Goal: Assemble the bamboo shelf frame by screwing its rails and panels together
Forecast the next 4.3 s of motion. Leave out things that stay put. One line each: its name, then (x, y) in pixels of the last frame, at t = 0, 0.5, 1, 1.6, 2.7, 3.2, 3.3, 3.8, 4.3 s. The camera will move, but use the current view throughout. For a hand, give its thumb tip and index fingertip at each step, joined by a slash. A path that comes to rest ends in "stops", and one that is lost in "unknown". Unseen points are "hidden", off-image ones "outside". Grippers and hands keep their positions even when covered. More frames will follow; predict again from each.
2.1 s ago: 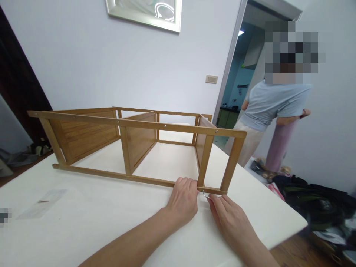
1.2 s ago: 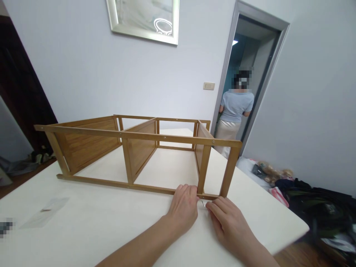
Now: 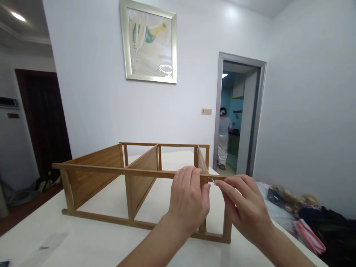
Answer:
small metal hex key: (214, 182) (218, 180) (216, 178) (211, 179) stops
right hand: (224, 189)/(215, 183) (223, 184)/(213, 181) (220, 179)/(210, 181) (221, 176)/(208, 181) (220, 175)/(218, 184) unknown

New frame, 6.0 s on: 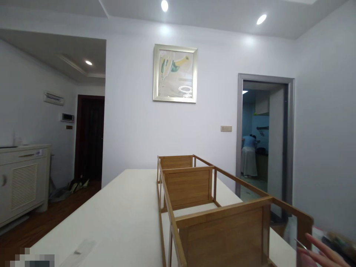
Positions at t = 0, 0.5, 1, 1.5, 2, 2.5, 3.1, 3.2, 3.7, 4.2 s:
bamboo shelf frame: hidden hidden (181, 185) (189, 187) (189, 189) (189, 194) (200, 202) (203, 206) (209, 215) (208, 217)
small metal hex key: hidden hidden (264, 263) (251, 258) outside (219, 205) (222, 207) (224, 213) (210, 240) (141, 223)

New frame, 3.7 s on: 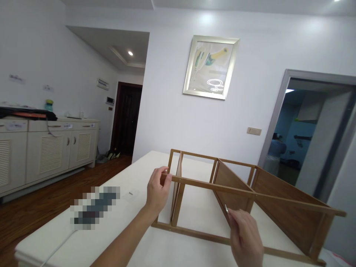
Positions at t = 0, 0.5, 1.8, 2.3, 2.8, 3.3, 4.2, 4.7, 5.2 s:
bamboo shelf frame: (230, 194) (228, 195) (217, 189) (218, 189) (220, 190) (220, 189) (225, 192) (226, 192) hidden
small metal hex key: (227, 210) (183, 184) (179, 180) (180, 179) (179, 179) (183, 178) (183, 184) stops
left hand: (169, 173)/(170, 171) (183, 182)/(183, 176) (179, 183)/(182, 178) (179, 182)/(183, 178) stops
right hand: (231, 218)/(226, 210) (193, 187)/(184, 184) (191, 182)/(179, 179) (189, 182)/(179, 180) (188, 179)/(177, 180) (186, 175)/(182, 175) (190, 189)/(185, 183) stops

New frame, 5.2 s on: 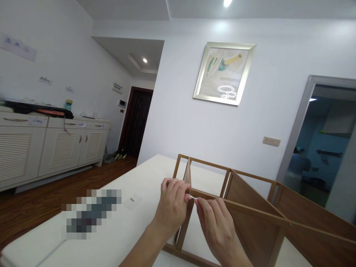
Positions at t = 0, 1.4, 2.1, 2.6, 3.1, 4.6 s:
small metal hex key: (193, 198) (185, 251) (179, 254) (183, 248) (185, 243) (180, 247)
right hand: (198, 204)/(195, 199) (192, 253)/(187, 258) (187, 251)/(184, 260) (192, 248)/(185, 253) (193, 242)/(185, 245) (188, 249)/(180, 244)

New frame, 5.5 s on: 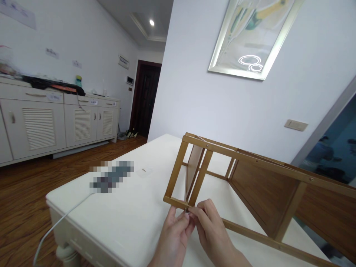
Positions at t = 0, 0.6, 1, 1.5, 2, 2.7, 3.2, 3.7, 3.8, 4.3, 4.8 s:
bamboo shelf frame: (262, 195) (262, 195) (262, 195) (262, 196) (262, 195) (259, 193) (257, 189) (239, 179) (237, 178) (229, 180) (229, 180)
small metal hex key: (189, 213) (194, 210) (191, 212) (190, 213) (190, 213) (187, 212) (180, 214) (220, 222) (229, 221) (231, 224) (228, 225)
left hand: (191, 212)/(184, 198) (192, 211)/(185, 198) (191, 211)/(184, 203) (191, 210)/(184, 201) (191, 210)/(184, 202) (186, 210)/(182, 199) (179, 197)/(181, 199) (169, 186)/(168, 185) (168, 186)/(167, 184) (162, 183)/(160, 182) (182, 200)/(177, 189)
right hand: (196, 214)/(188, 211) (194, 210)/(195, 203) (199, 218)/(192, 207) (199, 219)/(190, 212) (196, 221)/(192, 222) (196, 221)/(188, 211) (190, 214)/(184, 214) (226, 221)/(223, 221) (235, 221)/(233, 221) (235, 223)/(234, 227) (233, 222)/(232, 230)

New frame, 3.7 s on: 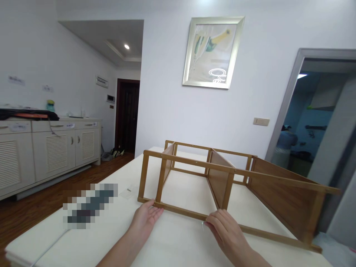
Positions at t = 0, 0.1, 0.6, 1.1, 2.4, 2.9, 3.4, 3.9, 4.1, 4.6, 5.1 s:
bamboo shelf frame: (220, 178) (218, 178) (211, 181) (210, 181) (208, 180) stops
small metal hex key: (204, 224) (212, 221) (216, 223) (214, 226) (212, 225) (212, 219) (211, 223) (209, 222) (209, 222) (210, 222) (211, 219)
left hand: (156, 200)/(155, 199) (155, 201)/(153, 199) (148, 199)/(145, 198) (167, 211)/(162, 201) (202, 221)/(203, 219) (206, 232)/(205, 220) (215, 228)/(208, 222) (215, 225)/(211, 221) (215, 225)/(212, 220) (216, 224)/(210, 221) (216, 222)/(211, 219)
right hand: (208, 221)/(205, 222) (216, 220)/(214, 220) (219, 221)/(219, 226) (217, 221)/(218, 229) (218, 224)/(215, 226) (218, 220)/(216, 220) (218, 228)/(211, 227) (216, 227)/(210, 226) (215, 227)/(210, 228) (218, 225)/(210, 223) (220, 225)/(209, 219)

